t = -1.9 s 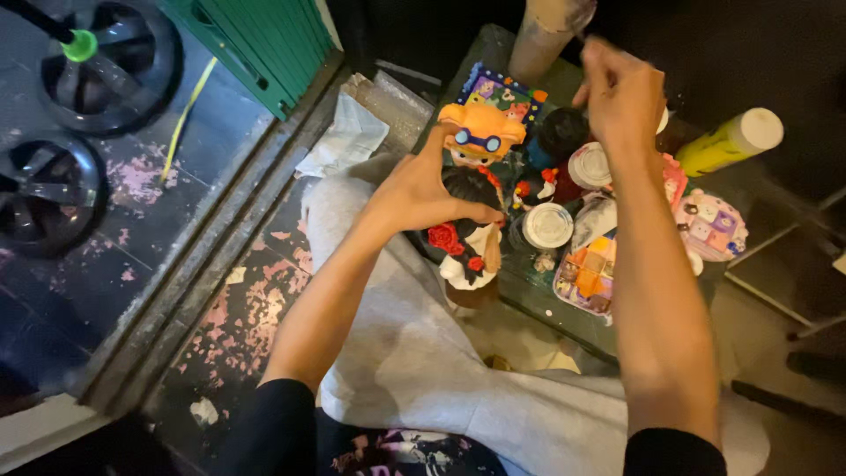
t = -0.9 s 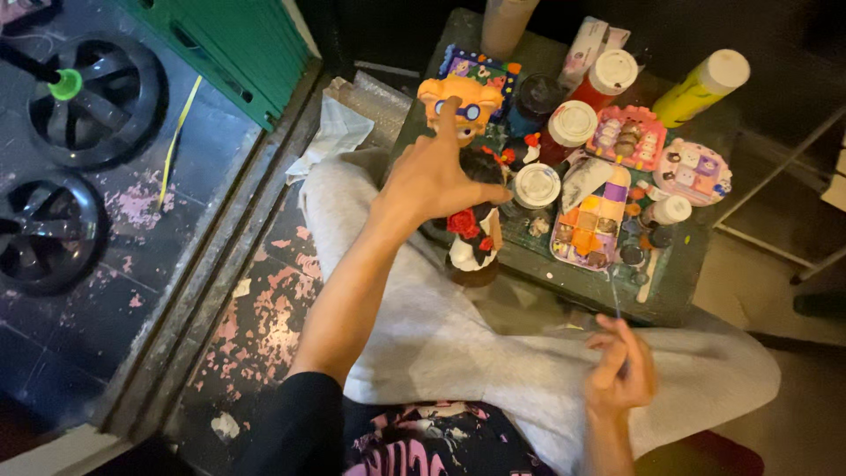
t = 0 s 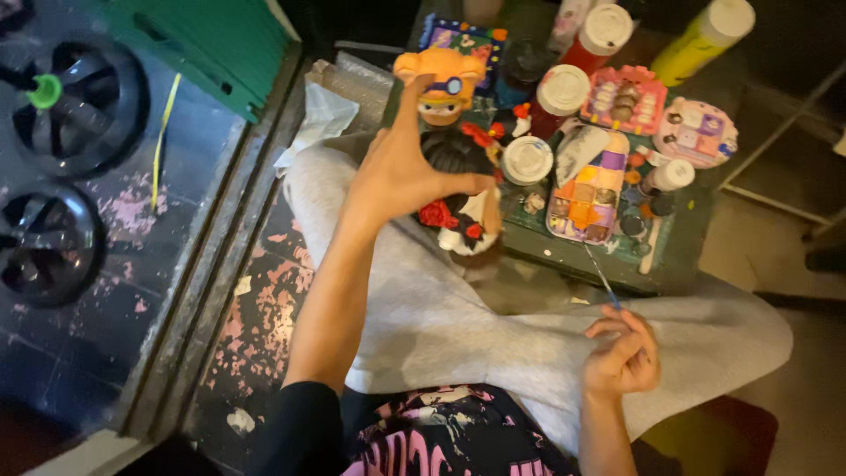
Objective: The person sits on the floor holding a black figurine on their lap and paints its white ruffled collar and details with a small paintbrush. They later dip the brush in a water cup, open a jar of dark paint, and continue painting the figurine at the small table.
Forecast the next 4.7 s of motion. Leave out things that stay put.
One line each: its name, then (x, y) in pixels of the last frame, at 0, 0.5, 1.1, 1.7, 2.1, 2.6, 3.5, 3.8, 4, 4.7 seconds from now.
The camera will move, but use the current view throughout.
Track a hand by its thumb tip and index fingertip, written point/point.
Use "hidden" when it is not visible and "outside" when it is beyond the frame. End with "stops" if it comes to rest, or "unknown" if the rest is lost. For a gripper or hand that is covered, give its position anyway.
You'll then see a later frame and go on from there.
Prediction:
black-haired figurine with red roses: (460, 198) (454, 173) (442, 175) stops
thin blue paintbrush: (611, 296) (591, 292) (590, 302) (586, 304) (561, 320) (565, 325) (534, 311) (534, 313) (534, 323) (544, 346)
small crumpled paint-stained tissue: (533, 202) (533, 202) (533, 202) (535, 237) (537, 264) (540, 288) (529, 297) (527, 293) (528, 294) (528, 277)
left hand: (486, 186)/(428, 74) (482, 198)/(429, 102) (468, 215)/(425, 169) (532, 223)/(535, 208) (534, 279)/(528, 239) (524, 302)/(527, 281) (527, 308)/(516, 288) (530, 308)/(510, 282) (532, 306)/(510, 273) (532, 294)/(506, 260)
right hand: (641, 329)/(631, 306) (620, 318)/(606, 305) (604, 323)/(601, 308) (595, 323)/(595, 298) (571, 338)/(562, 322) (576, 342)/(566, 327) (535, 329)/(545, 323) (540, 339)/(536, 327) (544, 344)/(528, 341) (548, 367)/(546, 358)

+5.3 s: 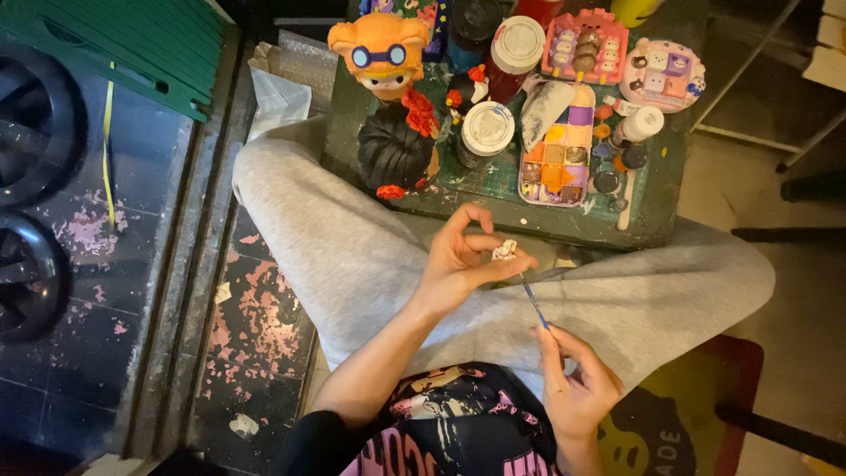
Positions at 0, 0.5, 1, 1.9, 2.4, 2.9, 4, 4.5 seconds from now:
thin blue paintbrush: (541, 316) (569, 326) (542, 313) (549, 316) (513, 228) (519, 189) (563, 190) (589, 155)
small crumpled paint-stained tissue: (505, 250) (495, 238) (503, 248) (490, 229) (475, 195) (480, 179) (498, 179) (498, 179)
left hand: (514, 262)/(487, 234) (501, 249)/(475, 219) (505, 262)/(487, 227) (500, 241)/(474, 218) (489, 190)/(480, 183) (500, 168)/(490, 163) (508, 240)/(495, 258) (517, 248)/(507, 264)
right hand: (549, 332)/(551, 327) (574, 344)/(570, 337) (550, 334)/(548, 326) (554, 332)/(554, 326) (511, 231)/(517, 237) (497, 189)/(510, 199) (555, 222)/(563, 223) (592, 188)/(599, 188)

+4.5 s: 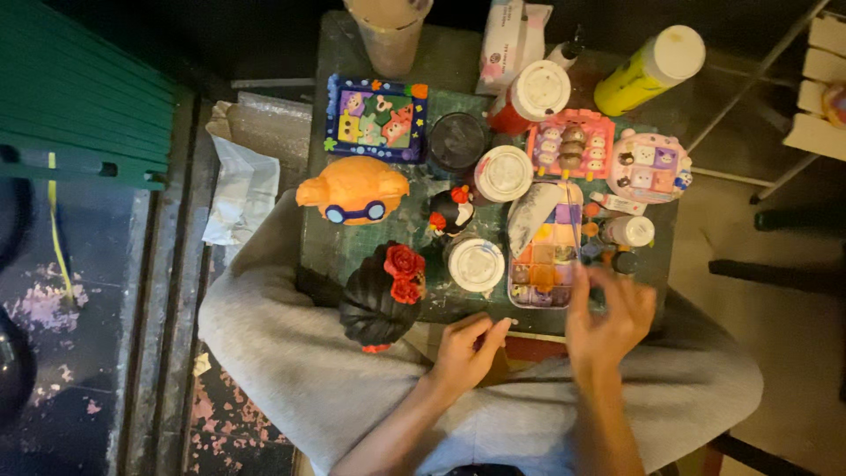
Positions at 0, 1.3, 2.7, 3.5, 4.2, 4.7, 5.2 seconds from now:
thin blue paintbrush: (576, 249) (560, 186) stops
left hand: (506, 326)/(496, 340) (504, 368)/(494, 390) (529, 383)/(522, 385) (532, 378)/(560, 359) (578, 422)/(599, 405) unknown
right hand: (579, 270)/(586, 270) (550, 325)/(537, 349) (570, 336)/(517, 360) (582, 317)/(507, 315) (585, 327)/(546, 324) (523, 330)/(514, 329) (520, 180)/(529, 163)

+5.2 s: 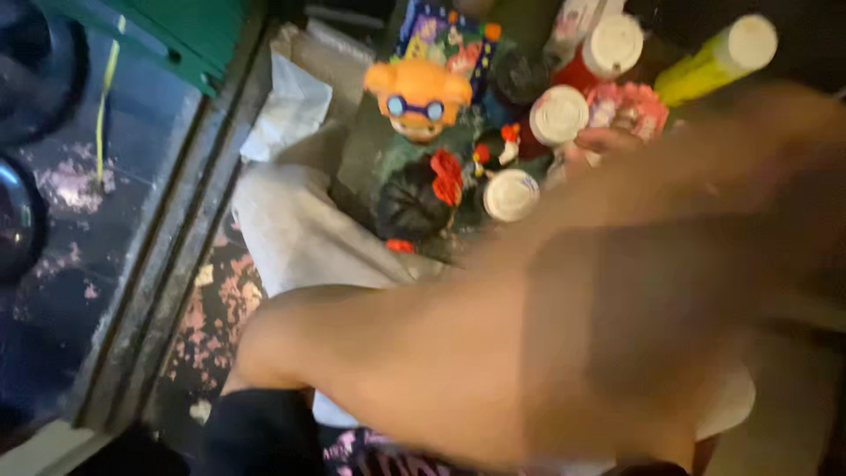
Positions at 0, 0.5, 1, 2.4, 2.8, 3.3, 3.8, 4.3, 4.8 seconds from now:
blue paint jar with black lid: (514, 83) (522, 55) (609, 261) (567, 52) (520, 74) hidden hidden hidden hidden
left hand: (703, 297)/(822, 266) (411, 159)/(412, 116) (612, 302)/(576, 210) (533, 375)/(537, 323) (508, 385)/(518, 348) (564, 379)/(589, 371) outside outside (672, 463)/(710, 456)
right hand: (573, 155)/(586, 141) (513, 77)/(542, 10) (587, 234)/(608, 205) (546, 75)/(608, 9) (496, 105)/(529, 43) (635, 341)/(679, 326) (684, 472)/outside outside (670, 466)/(679, 460)

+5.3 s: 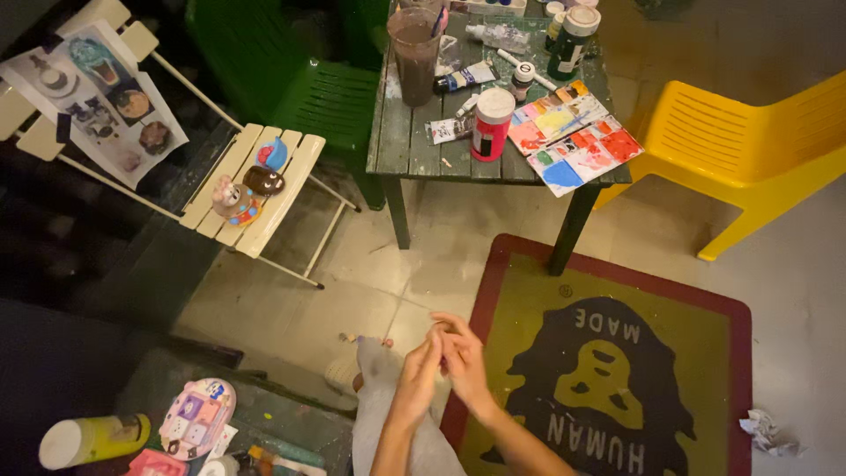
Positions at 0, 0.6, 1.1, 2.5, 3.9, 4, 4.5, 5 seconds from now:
left hand: (436, 338)/(462, 346) (422, 318)/(430, 344) (383, 343)/(353, 310) outside outside outside outside outside
right hand: (438, 336)/(432, 319) (425, 338)/(429, 335) (364, 333)/(355, 287) outside outside outside outside outside

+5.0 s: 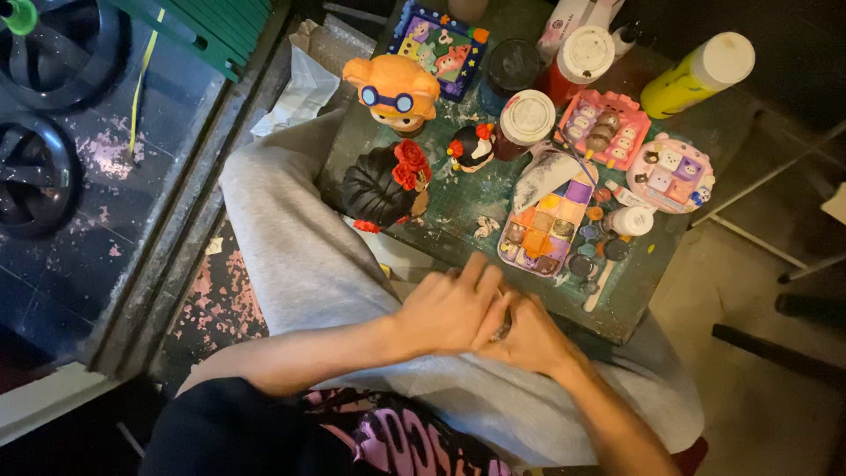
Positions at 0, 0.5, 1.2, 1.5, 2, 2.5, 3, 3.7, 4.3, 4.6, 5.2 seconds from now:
thin blue paintbrush: (578, 159) (578, 159) (578, 159) (578, 159) (578, 159) (578, 159) (578, 159) (578, 159) (600, 191) (606, 198) (556, 233)
dark brown paint jar: (500, 328) (468, 305) (454, 297) (454, 291) (496, 262) (487, 214) (497, 209) (489, 217) stops
white jar lid: (471, 313) (451, 304) (436, 301) (434, 300) (452, 317) (449, 276) (456, 249) stops
left hand: (506, 304)/(488, 286) (454, 262)/(443, 270) (450, 308)/(414, 308) (421, 270)/(435, 328) (422, 301)/(474, 341) (461, 303)/(447, 251) (472, 271)/(454, 223) (470, 275)/(449, 230) (463, 277)/(438, 232) (463, 278)/(440, 235) (461, 281)/(437, 239)
right hand: (478, 346)/(487, 319) (470, 318)/(477, 271) (462, 315)/(457, 269) (463, 298)/(455, 264) (460, 262)/(508, 244) (458, 234)/(499, 184) (467, 234)/(506, 185) (517, 248)/(543, 209) (596, 199)/(604, 196) (607, 207)/(612, 204) (572, 263)/(582, 250)

